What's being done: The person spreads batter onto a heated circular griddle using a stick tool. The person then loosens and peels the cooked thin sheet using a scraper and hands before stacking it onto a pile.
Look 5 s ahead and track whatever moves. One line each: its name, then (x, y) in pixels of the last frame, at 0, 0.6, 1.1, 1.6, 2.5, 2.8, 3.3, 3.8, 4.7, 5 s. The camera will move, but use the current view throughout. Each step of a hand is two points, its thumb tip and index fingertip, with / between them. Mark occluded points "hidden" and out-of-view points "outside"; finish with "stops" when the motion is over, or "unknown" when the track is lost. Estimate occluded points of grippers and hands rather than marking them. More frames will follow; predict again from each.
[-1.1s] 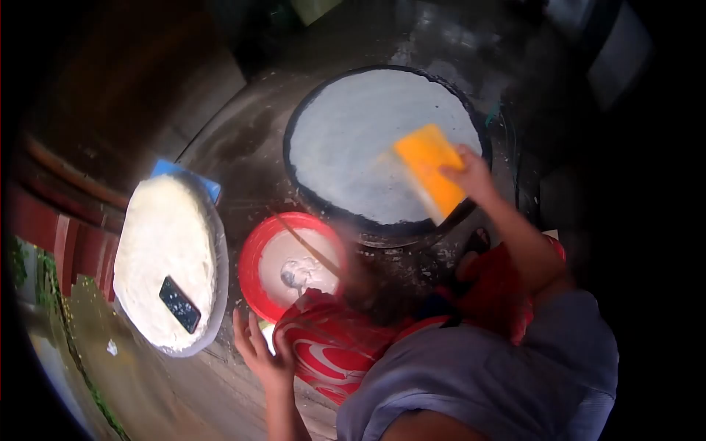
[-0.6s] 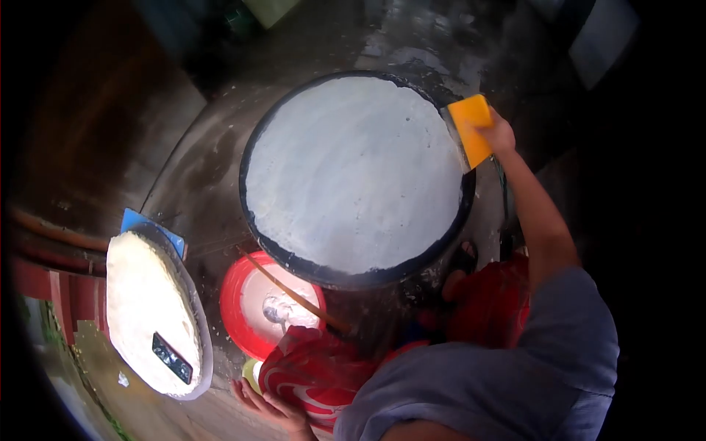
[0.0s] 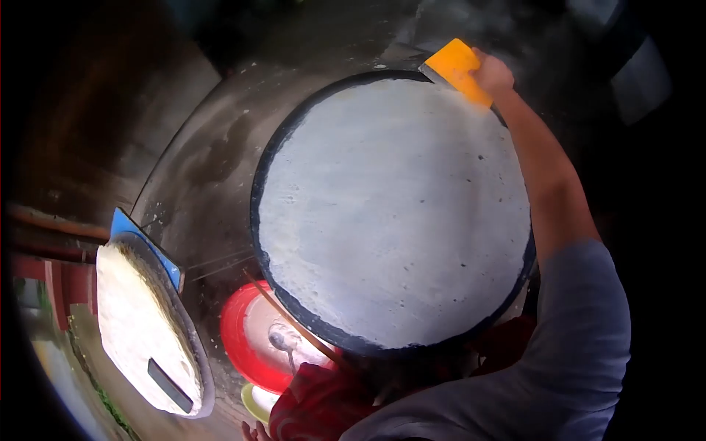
orange scraper: (458, 72) (236, 199) outside (532, 300) (459, 355) (441, 357) (421, 359) (430, 350) (445, 347) (511, 319)
black smartphone: (170, 385) (170, 385) (170, 385) (166, 388) (146, 374) (158, 382) (126, 374) (135, 382) (138, 391) (144, 392)
left hand: (281, 440)/(252, 424) outside/(252, 431) outside (171, 389)/(161, 382) (151, 380)/(141, 384) (162, 391)/(154, 394) (134, 386)/(142, 387) (146, 389)/(142, 393) (158, 394)/(143, 398) (200, 416)/(180, 413)
right hand: (473, 73)/(478, 49) (248, 176)/(218, 172) (388, 428)/(383, 426) (553, 308)/(551, 294) (485, 366)/(487, 354) (465, 369)/(466, 355) (443, 371)/(446, 360) (453, 361)/(453, 346) (463, 356)/(463, 342) (525, 327)/(529, 310)

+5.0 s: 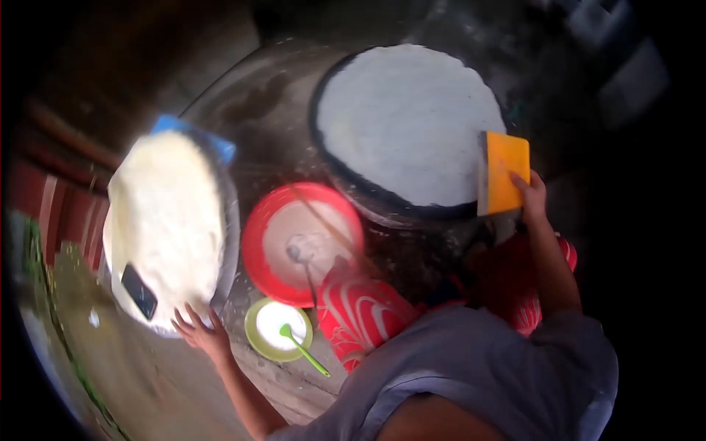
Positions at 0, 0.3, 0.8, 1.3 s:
orange scraper: (504, 173) (528, 165) (464, 226) (481, 212)
left hand: (208, 311)/(185, 303) (259, 327)/(243, 316) (342, 213)/(335, 187) (420, 180)/(417, 178)
right hand: (515, 174)/(515, 169) (535, 163)/(541, 161) (474, 228)/(480, 217) (497, 224)/(498, 211)

